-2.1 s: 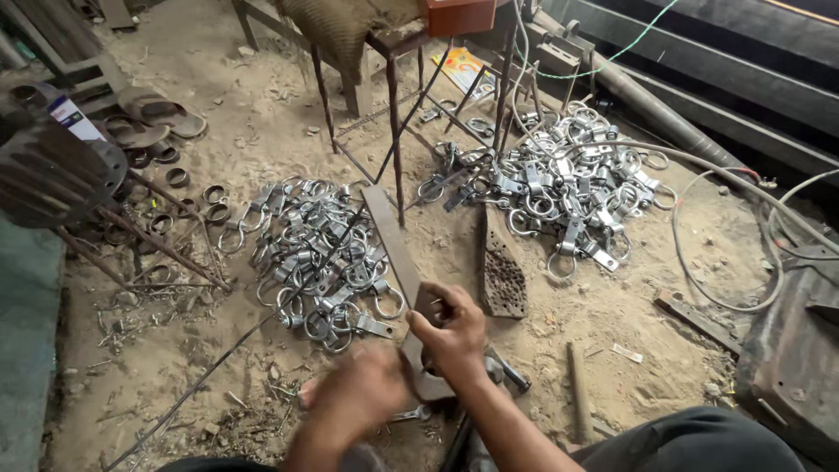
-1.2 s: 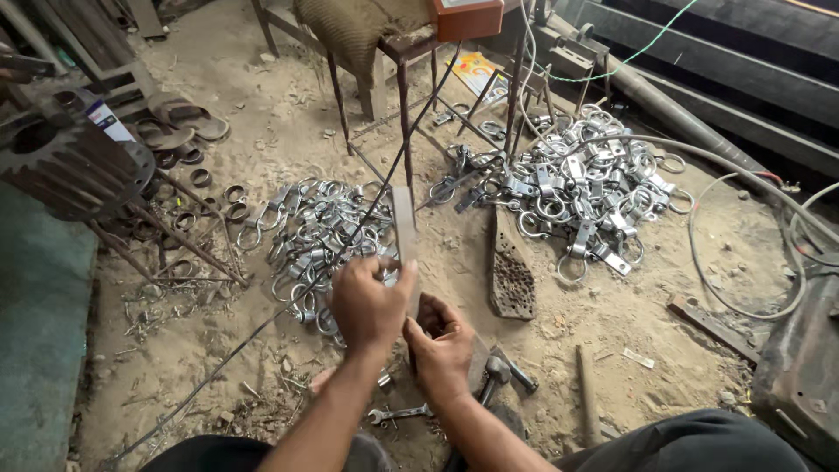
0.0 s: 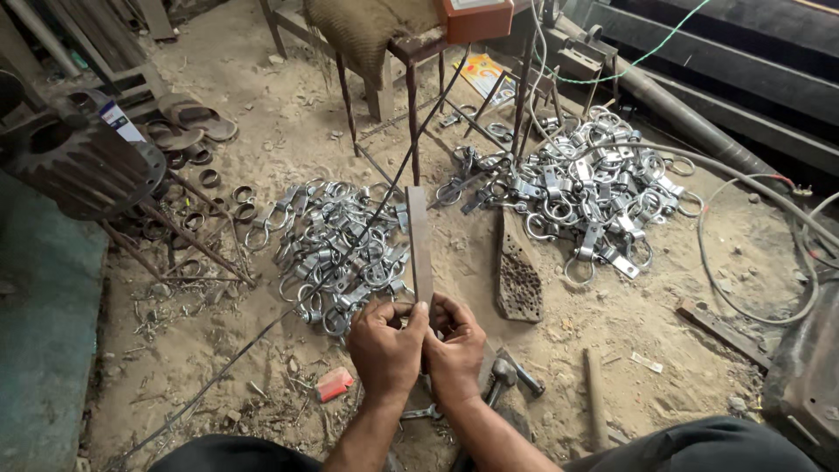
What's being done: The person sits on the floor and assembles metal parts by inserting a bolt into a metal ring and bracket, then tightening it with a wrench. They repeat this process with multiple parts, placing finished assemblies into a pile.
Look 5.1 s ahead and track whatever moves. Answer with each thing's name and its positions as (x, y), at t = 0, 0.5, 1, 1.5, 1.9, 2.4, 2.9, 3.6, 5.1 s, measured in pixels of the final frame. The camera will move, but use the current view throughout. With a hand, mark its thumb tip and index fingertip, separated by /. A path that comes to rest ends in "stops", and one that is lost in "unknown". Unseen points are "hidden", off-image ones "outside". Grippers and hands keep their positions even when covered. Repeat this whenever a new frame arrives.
flat metal file: (419, 252) (425, 254) (429, 249) (422, 264) (389, 293) (408, 280) (406, 283) (405, 287) (369, 276)
left hand: (420, 306)/(411, 310) (428, 301)/(417, 309) (429, 302)/(418, 313) (356, 285)/(373, 269) (280, 306)/(333, 262) (265, 297)/(306, 252) (275, 295)/(319, 255) (284, 296)/(324, 260) (340, 287)/(392, 286)
right hand: (418, 318)/(430, 296) (429, 321)/(442, 295) (431, 313)/(442, 292) (422, 314)/(424, 292) (399, 326)/(394, 327) (416, 316)/(413, 299) (414, 319)/(411, 305) (414, 323)/(412, 310) (362, 327)/(356, 334)

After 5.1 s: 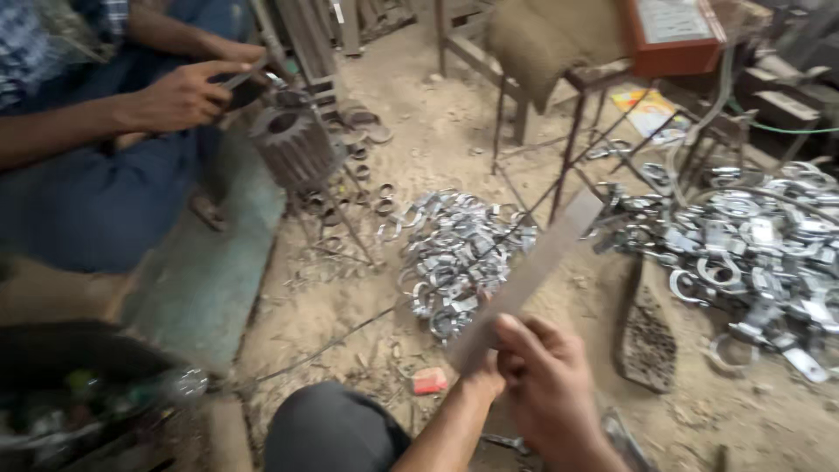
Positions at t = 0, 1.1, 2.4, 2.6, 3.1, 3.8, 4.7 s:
flat metal file: (527, 278) (515, 279) (664, 271) (563, 260) (509, 224) (598, 263) (580, 346)
left hand: (487, 285)/(538, 299) (557, 415)/(560, 377) (557, 422)/(544, 394) (550, 416)/(541, 389) stops
right hand: (510, 328)/(500, 334) (495, 331)/(493, 333) (672, 282)/(666, 277) (564, 291)/(548, 288) (522, 290)/(525, 298) (642, 292)/(646, 306) (609, 335)/(610, 340)

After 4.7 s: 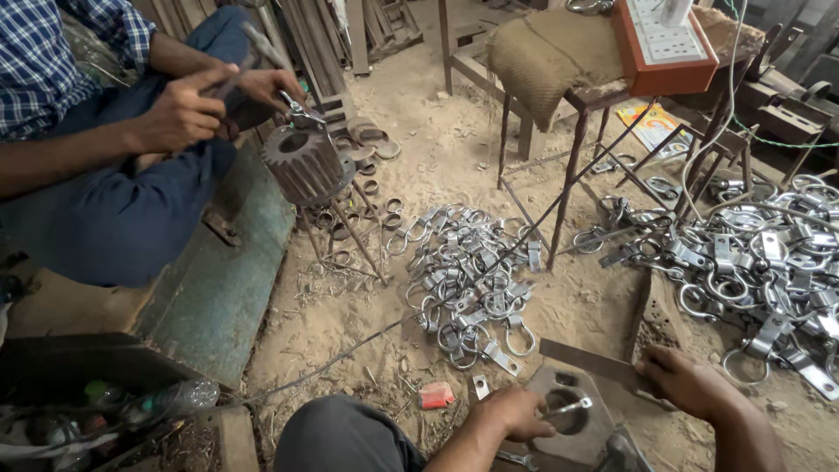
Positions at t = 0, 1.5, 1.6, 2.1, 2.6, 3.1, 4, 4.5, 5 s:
flat metal file: (603, 367) (696, 387) stops
steel ring shackle: (565, 409) (554, 393) (555, 391) (554, 396) (542, 398) (519, 368) (474, 311) (479, 319) (484, 323)
left hand: (573, 442)/(559, 414) (546, 413)/(544, 392) (547, 410)/(544, 391) (508, 358)/(516, 337) (542, 401)/(531, 358) (489, 320)/(481, 329) (464, 309)/(458, 309) (467, 312)/(462, 314) (469, 311)/(468, 319)
right hand: (634, 357)/(634, 362) (718, 399)/(719, 400) (731, 396)/(742, 397) (559, 376)/(562, 370) (559, 370)/(552, 379) (565, 308)/(554, 317) (523, 415)/(530, 414) (531, 398)/(535, 399) (550, 390)/(539, 373)

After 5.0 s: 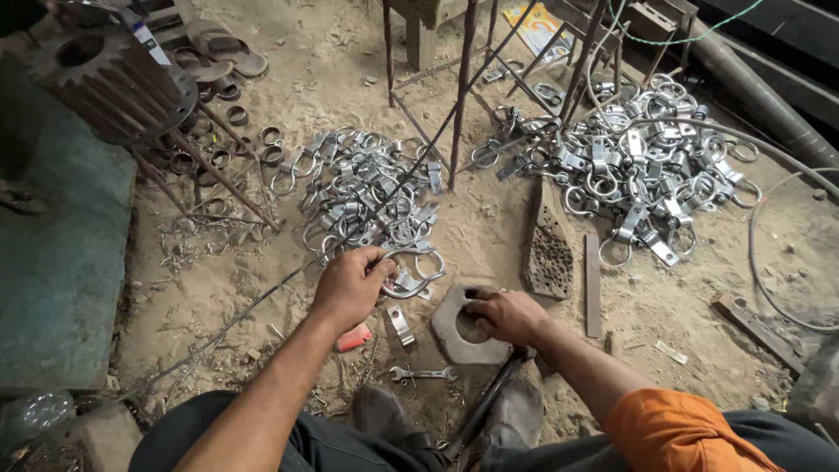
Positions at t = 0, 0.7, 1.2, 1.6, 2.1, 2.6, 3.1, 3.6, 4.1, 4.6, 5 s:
steel ring shackle: (410, 271) (398, 266) (399, 263) (399, 264) (400, 274) (410, 294) (425, 303) (375, 256) (352, 220) (360, 224) (353, 222)
small open-end wrench: (423, 374) (423, 374) (423, 374) (423, 374) (423, 374) (423, 374) (423, 374) (423, 374) (405, 370) (411, 368) (412, 279)
left hand: (392, 262)/(392, 270) (386, 254)/(388, 263) (385, 253)/(387, 258) (387, 253)/(388, 261) (391, 262)/(391, 264) (401, 281)/(398, 274) (418, 346)/(430, 267) (400, 268)/(368, 267) (371, 226)/(370, 205) (381, 232)/(379, 231) (372, 230)/(372, 222)
right hand: (480, 321)/(468, 306) (496, 294)/(505, 295) (503, 285)/(513, 289) (506, 284)/(517, 291) (500, 291)/(510, 297) (431, 320)/(429, 272) (434, 325)/(432, 283) (438, 348)/(445, 339) (412, 365)/(416, 374) (414, 366)/(417, 370) (417, 294)/(421, 285)

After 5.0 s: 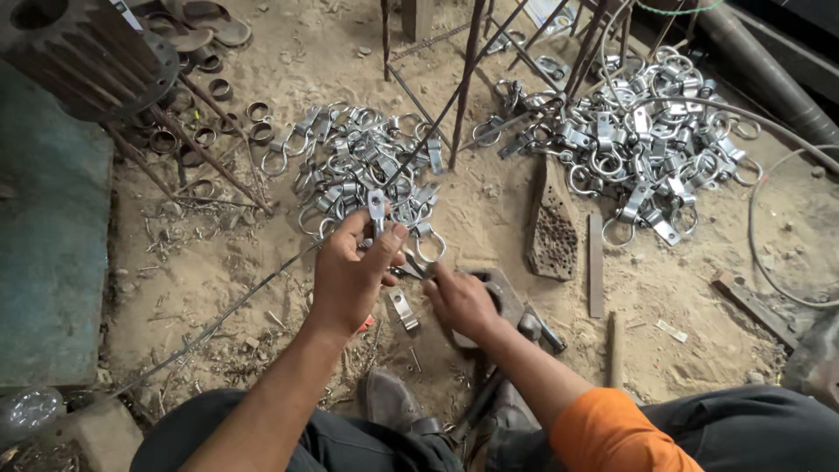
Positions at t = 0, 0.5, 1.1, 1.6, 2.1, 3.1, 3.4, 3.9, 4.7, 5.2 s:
steel ring shackle: (378, 220) (377, 226) (377, 222) (384, 226) (371, 211) (381, 212) (388, 215) (390, 227) (398, 258) (473, 295)
folded steel bracket: (404, 309) (404, 309) (404, 309) (404, 309) (404, 309) (404, 309) (404, 309) (409, 308) (436, 255) (499, 258)
small open-end wrench: (417, 267) (436, 304) (428, 346) (431, 350) hidden hidden hidden hidden (478, 366) (478, 366)
left hand: (401, 230)/(396, 219) (401, 237)/(396, 234) (403, 234)/(395, 227) (411, 239)/(399, 235) (383, 200)/(396, 207) (399, 205)/(405, 214) (394, 196)/(408, 210) (390, 199)/(406, 209) (367, 215)/(408, 231) (453, 255)/(492, 264)
right hand: (432, 288)/(436, 279) (460, 313)/(464, 319) (445, 350)/(451, 359) (453, 368)/(454, 366) (414, 346)/(408, 336) (406, 353)/(414, 354) (409, 356)/(415, 359) (403, 323)/(425, 299) (446, 262)/(440, 265) (537, 286)/(513, 283)

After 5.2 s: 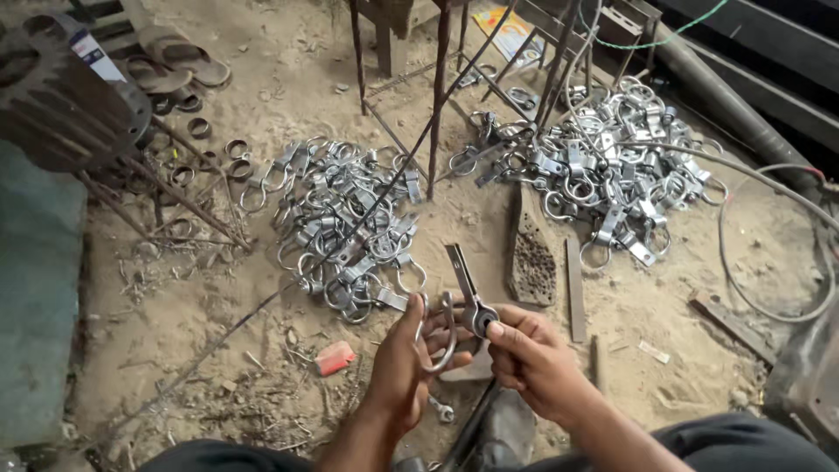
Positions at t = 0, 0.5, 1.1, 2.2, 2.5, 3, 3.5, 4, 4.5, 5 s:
steel ring shackle: (437, 336) (476, 337) (464, 346) (471, 365) (474, 366) (485, 383) (498, 405) (496, 404) (490, 387) (487, 357)
folded steel bracket: (469, 291) (487, 290) (456, 294) (451, 293) (455, 297) (476, 314) (466, 317) (460, 316) (457, 303) (441, 302)
small steel bolt: hidden hidden hidden (510, 330) (522, 356) (504, 356) (504, 359) (498, 354) (483, 338) (484, 324)
left hand: (414, 297)/(456, 302) (463, 304)/(489, 300) (460, 320)/(481, 328) (446, 310)/(478, 316) (450, 312)/(479, 320) (464, 324)/(489, 346) (487, 349)/(494, 342) (484, 347)/(500, 333) (477, 337)/(491, 328) (451, 319)/(472, 311)
right hand: (497, 325)/(476, 322) (512, 327)/(496, 315) (480, 341)/(491, 315) (527, 314)/(515, 296) (515, 310)/(509, 308) (571, 294)/(554, 308) (557, 312)/(552, 326) (538, 329)/(523, 336) (522, 332)/(515, 338) (504, 334)/(500, 327)

